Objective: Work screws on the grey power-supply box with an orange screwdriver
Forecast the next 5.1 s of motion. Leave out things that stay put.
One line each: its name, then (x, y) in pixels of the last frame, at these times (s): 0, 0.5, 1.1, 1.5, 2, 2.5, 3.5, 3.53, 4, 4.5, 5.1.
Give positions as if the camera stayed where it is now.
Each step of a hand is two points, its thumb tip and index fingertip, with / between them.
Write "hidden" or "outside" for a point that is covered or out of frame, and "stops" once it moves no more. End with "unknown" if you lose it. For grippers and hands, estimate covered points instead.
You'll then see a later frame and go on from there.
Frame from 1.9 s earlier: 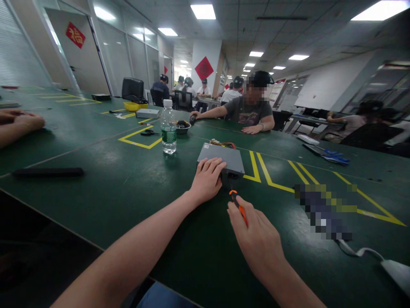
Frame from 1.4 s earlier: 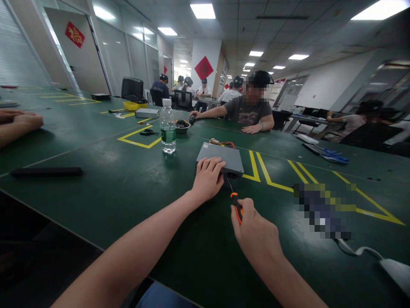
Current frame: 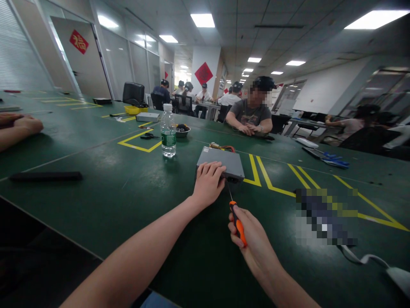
orange and black screwdriver: (233, 205) (235, 205) (255, 209) (256, 208) (260, 206) (247, 205) (248, 204) (248, 205) (250, 202) (246, 203) (253, 203)
right hand: (232, 206)/(232, 212) (232, 205)/(233, 211) (254, 213)/(254, 221) (256, 212)/(257, 220) (262, 210)/(262, 214) (251, 221)/(244, 217) (256, 222)/(244, 213) (256, 222)/(244, 214) (248, 218)/(250, 214) (244, 220)/(247, 214) (253, 219)/(255, 210)

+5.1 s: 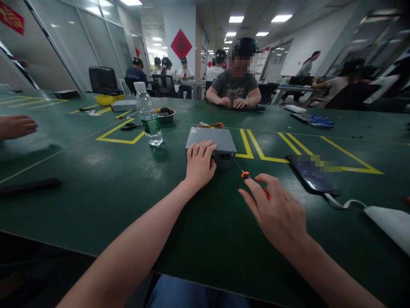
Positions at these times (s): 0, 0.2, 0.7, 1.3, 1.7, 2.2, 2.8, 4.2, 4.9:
orange and black screwdriver: (246, 175) (241, 178) (246, 175) (242, 176) (229, 175) (227, 175) (222, 178) (224, 175) (230, 170)
right hand: (247, 191)/(248, 182) (246, 193)/(241, 183) (248, 190)/(250, 181) (247, 190)/(245, 183) (237, 193)/(231, 185) (233, 192)/(226, 187) (226, 201)/(214, 194) (230, 193)/(223, 186) (234, 188)/(230, 185)

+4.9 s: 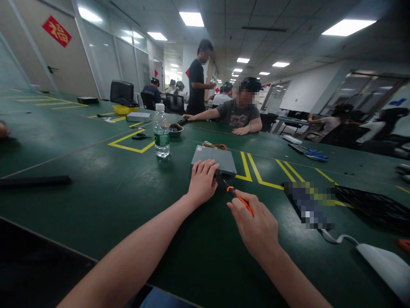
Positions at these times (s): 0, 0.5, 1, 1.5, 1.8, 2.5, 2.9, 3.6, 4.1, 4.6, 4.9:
right hand: (233, 207)/(229, 203) (226, 211)/(224, 206) (233, 211)/(230, 203) (232, 210)/(228, 203) (228, 210)/(225, 204) (229, 208)/(227, 203) (228, 209)/(227, 203) (229, 208)/(228, 202) (226, 209)/(224, 205) stops

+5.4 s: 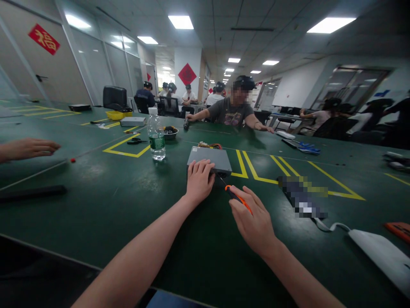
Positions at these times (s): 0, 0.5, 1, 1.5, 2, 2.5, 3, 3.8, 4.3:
orange and black screwdriver: (229, 189) (240, 191) (238, 190) (232, 193) (240, 189) (237, 192) (234, 193) (242, 208) (245, 213)
left hand: (213, 174)/(215, 166) (213, 174)/(215, 166) (212, 174)/(215, 166) (213, 175)/(216, 166) (212, 176)/(216, 166) (211, 178)/(216, 165) (205, 169)/(200, 163) (202, 167)/(200, 161) (244, 193)/(250, 197)
right hand: (236, 206)/(229, 204) (246, 207)/(241, 205) (245, 206)/(240, 204) (236, 213)/(226, 208) (244, 205)/(243, 196) (240, 209)/(241, 198) (235, 213)/(232, 203) (252, 221)/(244, 210) (259, 231)/(253, 224)

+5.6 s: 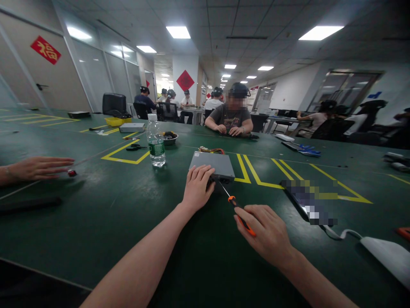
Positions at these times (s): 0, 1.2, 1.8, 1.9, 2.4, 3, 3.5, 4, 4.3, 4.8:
orange and black screwdriver: (232, 199) (223, 198) (226, 198) (228, 196) (226, 197) (224, 197) (226, 196) (229, 195) (227, 197) (224, 199)
right hand: (240, 218)/(235, 211) (227, 222)/(220, 211) (231, 219)/(225, 213) (229, 217)/(227, 210) (230, 219)/(223, 213) (231, 218)/(222, 216) (232, 217)/(224, 215) (235, 213)/(228, 207) (233, 214)/(226, 210) (227, 218)/(227, 211)

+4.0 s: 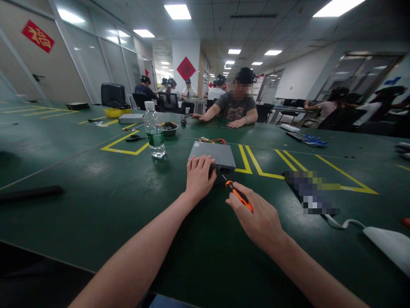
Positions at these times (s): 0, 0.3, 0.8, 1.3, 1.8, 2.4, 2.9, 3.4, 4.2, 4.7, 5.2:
orange and black screwdriver: (229, 185) (227, 186) (225, 189) (224, 190) (229, 196) (246, 190) (245, 189) (238, 191) (237, 190) (237, 190) (235, 193)
right hand: (235, 203)/(228, 197) (233, 204)/(226, 200) (227, 207)/(227, 200) (223, 209)/(228, 208) (238, 211)/(242, 210) (253, 208)/(259, 202) (253, 206)/(259, 201) (244, 215)/(235, 211) (239, 211)/(233, 204) (241, 216)/(235, 204) (237, 216)/(228, 209)

